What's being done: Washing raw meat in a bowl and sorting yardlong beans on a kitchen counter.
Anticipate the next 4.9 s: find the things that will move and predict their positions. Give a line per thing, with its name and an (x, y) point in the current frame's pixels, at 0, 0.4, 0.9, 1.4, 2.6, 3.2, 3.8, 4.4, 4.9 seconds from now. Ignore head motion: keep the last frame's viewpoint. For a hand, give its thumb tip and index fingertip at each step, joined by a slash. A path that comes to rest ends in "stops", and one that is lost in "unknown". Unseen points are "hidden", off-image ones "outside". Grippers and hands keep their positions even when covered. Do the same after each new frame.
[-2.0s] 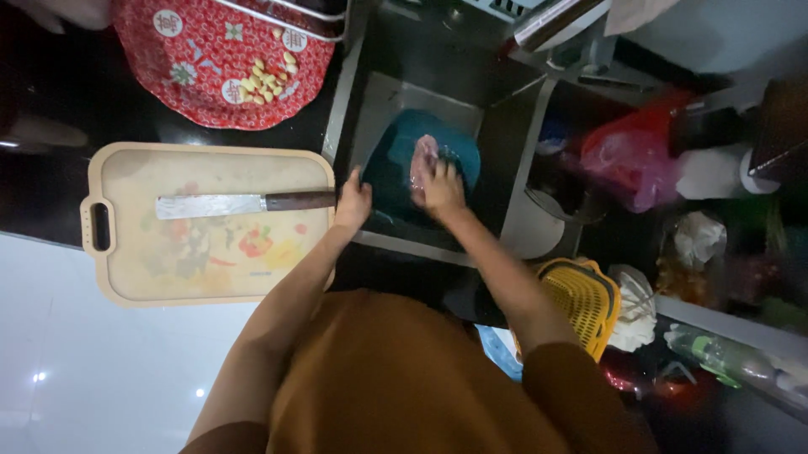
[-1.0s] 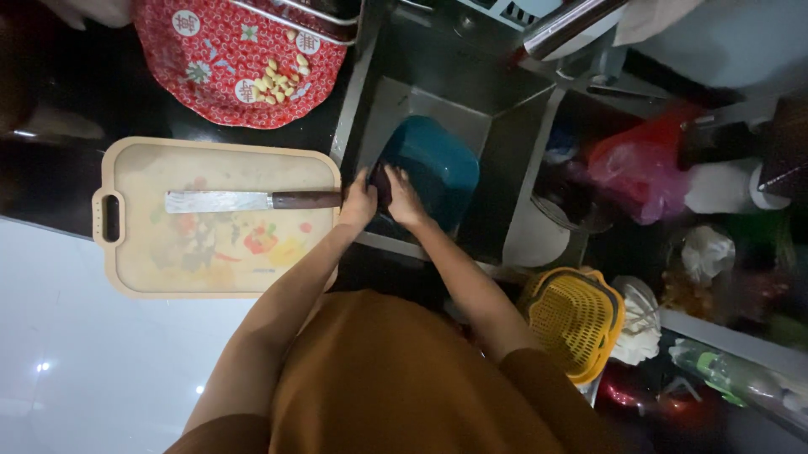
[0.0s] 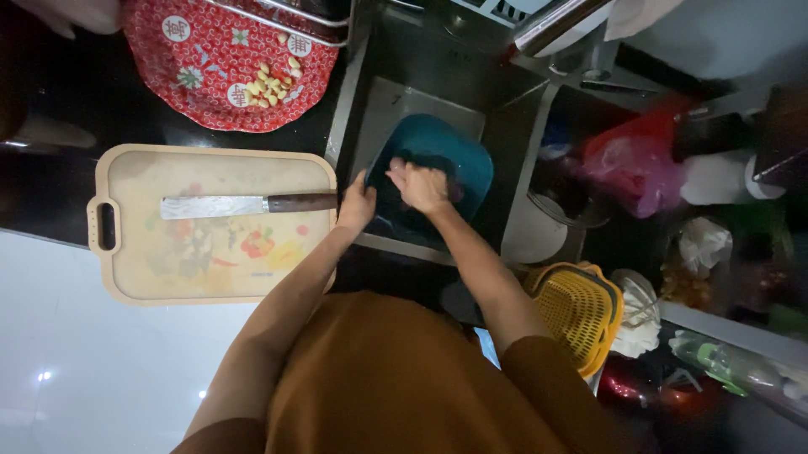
teal plastic bowl: (429, 172) (425, 164) (422, 164) (408, 166) (431, 188) (442, 206) stops
raw meat: (423, 172) (414, 167) (407, 160) (437, 199) stops
left hand: (370, 188)/(366, 169) (372, 187)/(363, 168) (375, 178)/(358, 167) (369, 176)/(358, 160) (408, 197)/(395, 181) (474, 74)/(468, 71) (437, 134)/(425, 110) (409, 131)/(413, 93) (362, 155)/(362, 142)
right hand: (390, 167)/(403, 168) (412, 188)/(412, 160) (401, 193)/(400, 164) (614, 108)/(642, 82) (446, 75)/(440, 72) (494, 87)/(498, 77) (505, 114)/(505, 104) (408, 132)/(426, 87) (354, 165)/(355, 150)

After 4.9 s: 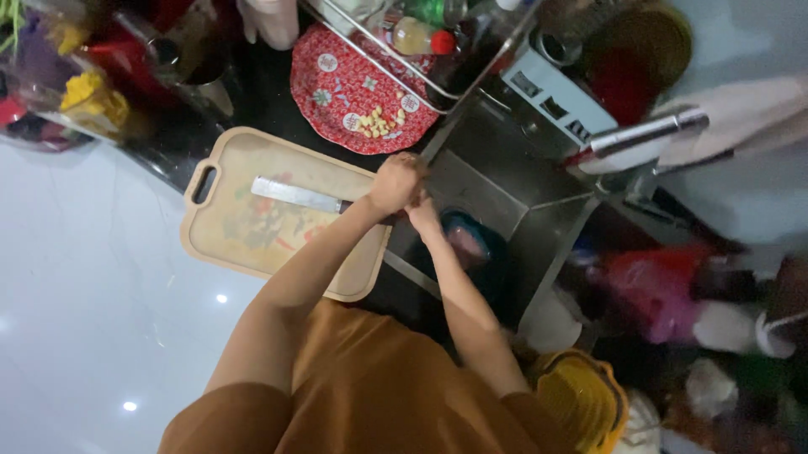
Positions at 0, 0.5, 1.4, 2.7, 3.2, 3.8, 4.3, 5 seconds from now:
knife with dark wooden handle: (321, 201) (346, 194) (343, 201) (392, 206) (489, 209) hidden hidden hidden
beige cutting board: (290, 216) (290, 216) (290, 216) (290, 216) (348, 212) (358, 219) (363, 213) (377, 200)
stack of yellow colander baskets: (578, 401) (578, 401) (578, 401) (578, 401) (578, 401) (578, 401) (578, 401) (512, 303)
left hand: (420, 186)/(423, 176) (416, 211)/(423, 204) (444, 204)/(458, 188) (419, 238)/(441, 224) (403, 248)/(429, 233) (297, 265)/(299, 209) (301, 261)/(298, 206) (33, 184)/(5, 172)
right hand: (404, 198)/(408, 187) (419, 203)/(417, 200) (564, 248)/(564, 251) (537, 350)/(559, 345) (483, 251)/(499, 244) (447, 193)/(446, 193) outside (540, 344)/(547, 339)

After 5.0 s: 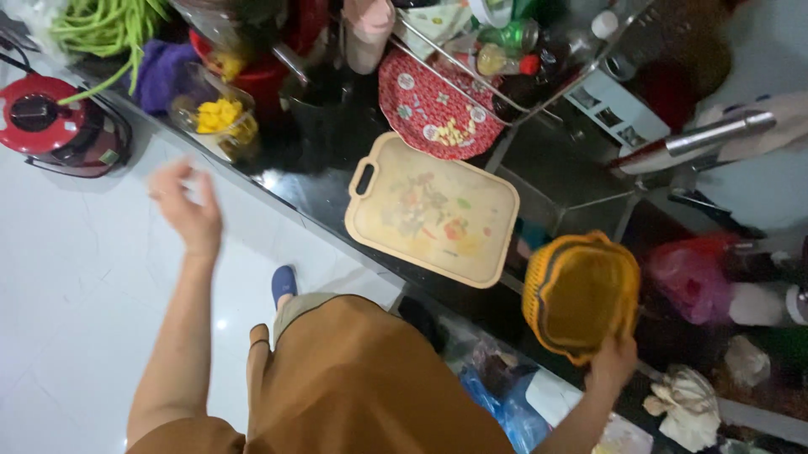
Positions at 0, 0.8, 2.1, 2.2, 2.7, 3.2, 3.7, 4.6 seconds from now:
stack of yellow colander baskets: (582, 296) (523, 188) stops
bunch of yardlong beans: (107, 28) outside hidden hidden (380, 226) (405, 190) (384, 169) (388, 177)
clear plastic bag: (44, 28) outside hidden hidden (429, 234) (444, 187) (438, 176) (439, 190)
left hand: (204, 174)/(189, 162) (156, 8)/outside unknown
right hand: (611, 333)/(614, 330) (533, 250)/(557, 250) (351, 201)/(346, 181) (343, 217)/(348, 176) (428, 270)/(425, 244) (447, 254)/(458, 237) (438, 201)/(441, 181) (445, 204)/(476, 175)

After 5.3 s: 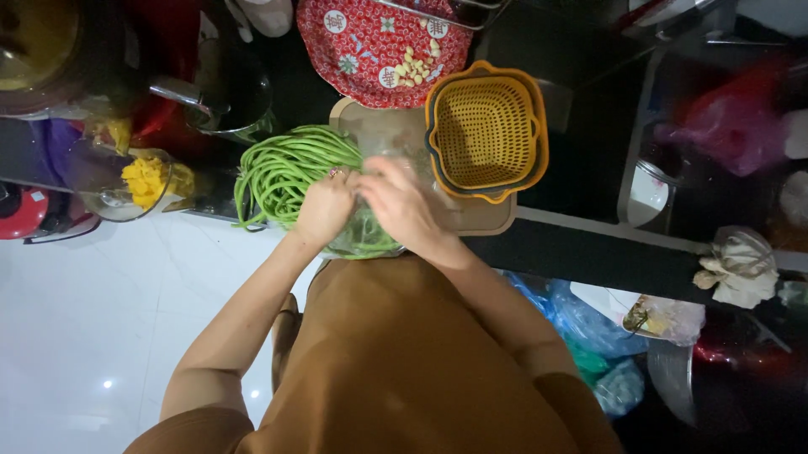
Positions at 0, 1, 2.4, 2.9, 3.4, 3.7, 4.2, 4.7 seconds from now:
bunch of yardlong beans: (316, 187) (326, 187) (319, 188) (328, 199) (324, 193) (325, 194) (318, 185) (319, 188)
clear plastic bag: (379, 202) (372, 222) stops
brown straw tie: hidden (367, 182) (356, 166) (368, 168) (392, 171) (399, 164) (382, 146) (372, 139)
left hand: (350, 195)/(351, 185) (356, 174)/(348, 169) (358, 146)/(354, 143) (338, 142)/(351, 130) (373, 173)/(369, 151) (351, 182)/(366, 151) (371, 167)/(373, 155) (377, 170)/(370, 159)
right hand: (365, 193)/(367, 179) (387, 185)/(379, 176) (384, 168)/(377, 156) (381, 179)/(377, 152) (381, 179)/(382, 159) (407, 158)/(402, 160) (375, 176)/(384, 133) (382, 156)/(387, 148)

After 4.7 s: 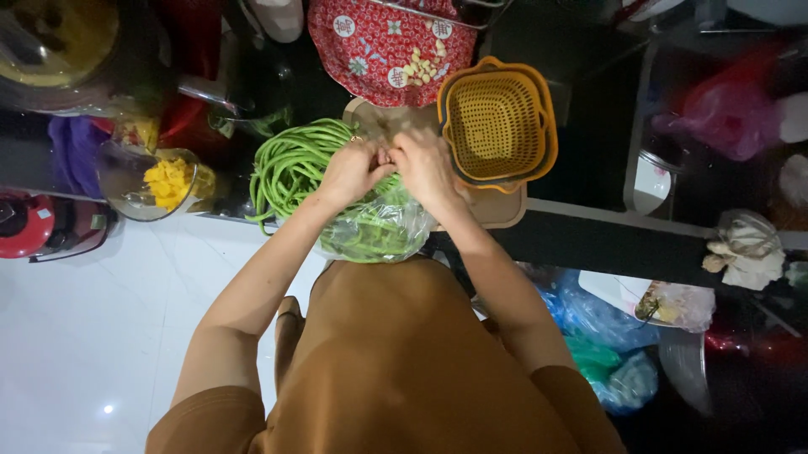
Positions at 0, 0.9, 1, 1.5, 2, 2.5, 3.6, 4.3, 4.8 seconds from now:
bunch of yardlong beans: (331, 187) (331, 186) (330, 188) (328, 184) (333, 183) (346, 187) (395, 176) (395, 176) (365, 172)
brown straw tie: (383, 136) (401, 149) (399, 134) (341, 123) (362, 124) (413, 135) hidden hidden hidden
left hand: (387, 167)/(380, 156) (390, 164)/(393, 148) (386, 156)/(385, 148) (376, 140)/(365, 149) (371, 155)/(362, 137) (366, 197)/(369, 150) (646, 291)/(670, 257) (555, 242)/(559, 224) (382, 192)/(386, 171)
right hand: (392, 152)/(397, 145) (405, 153)/(403, 153) (394, 139)/(395, 128) (386, 164)/(383, 147) (404, 144)/(403, 139) (469, 90)/(460, 82) (647, 286)/(645, 276) (654, 286)/(665, 292) (676, 313)/(675, 308)

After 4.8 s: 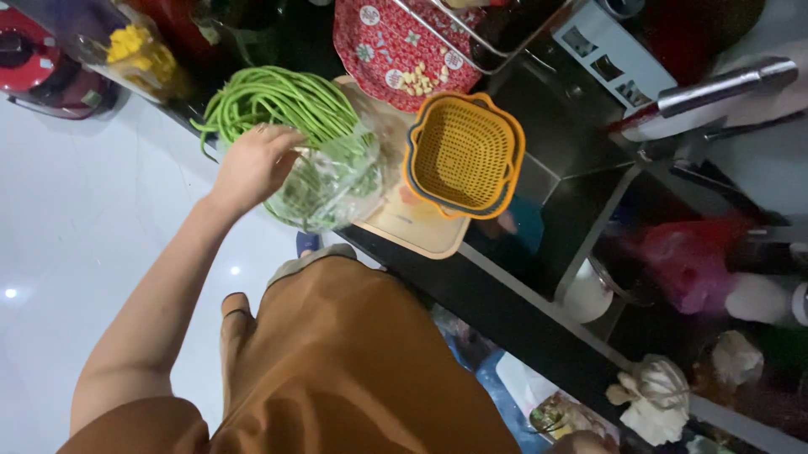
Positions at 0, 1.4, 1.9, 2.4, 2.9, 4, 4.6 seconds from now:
bunch of yardlong beans: (288, 136) (252, 144) (257, 146) (259, 146) (252, 108) hidden (233, 14)
clear plastic bag: (328, 179) (291, 188) (289, 189) (289, 188) (280, 182) (323, 201) (375, 259)
left hand: (295, 161)/(307, 143) (268, 140)/(279, 116) (266, 136)/(278, 118) (276, 142)/(289, 122) (244, 96)/(250, 59) unknown
right hand: (571, 419)/(574, 414) (320, 186)/(333, 174) (323, 191)/(336, 174) (322, 192)/(324, 185) (318, 190)/(324, 187) (310, 146)/(306, 126) (382, 236)/(384, 207)

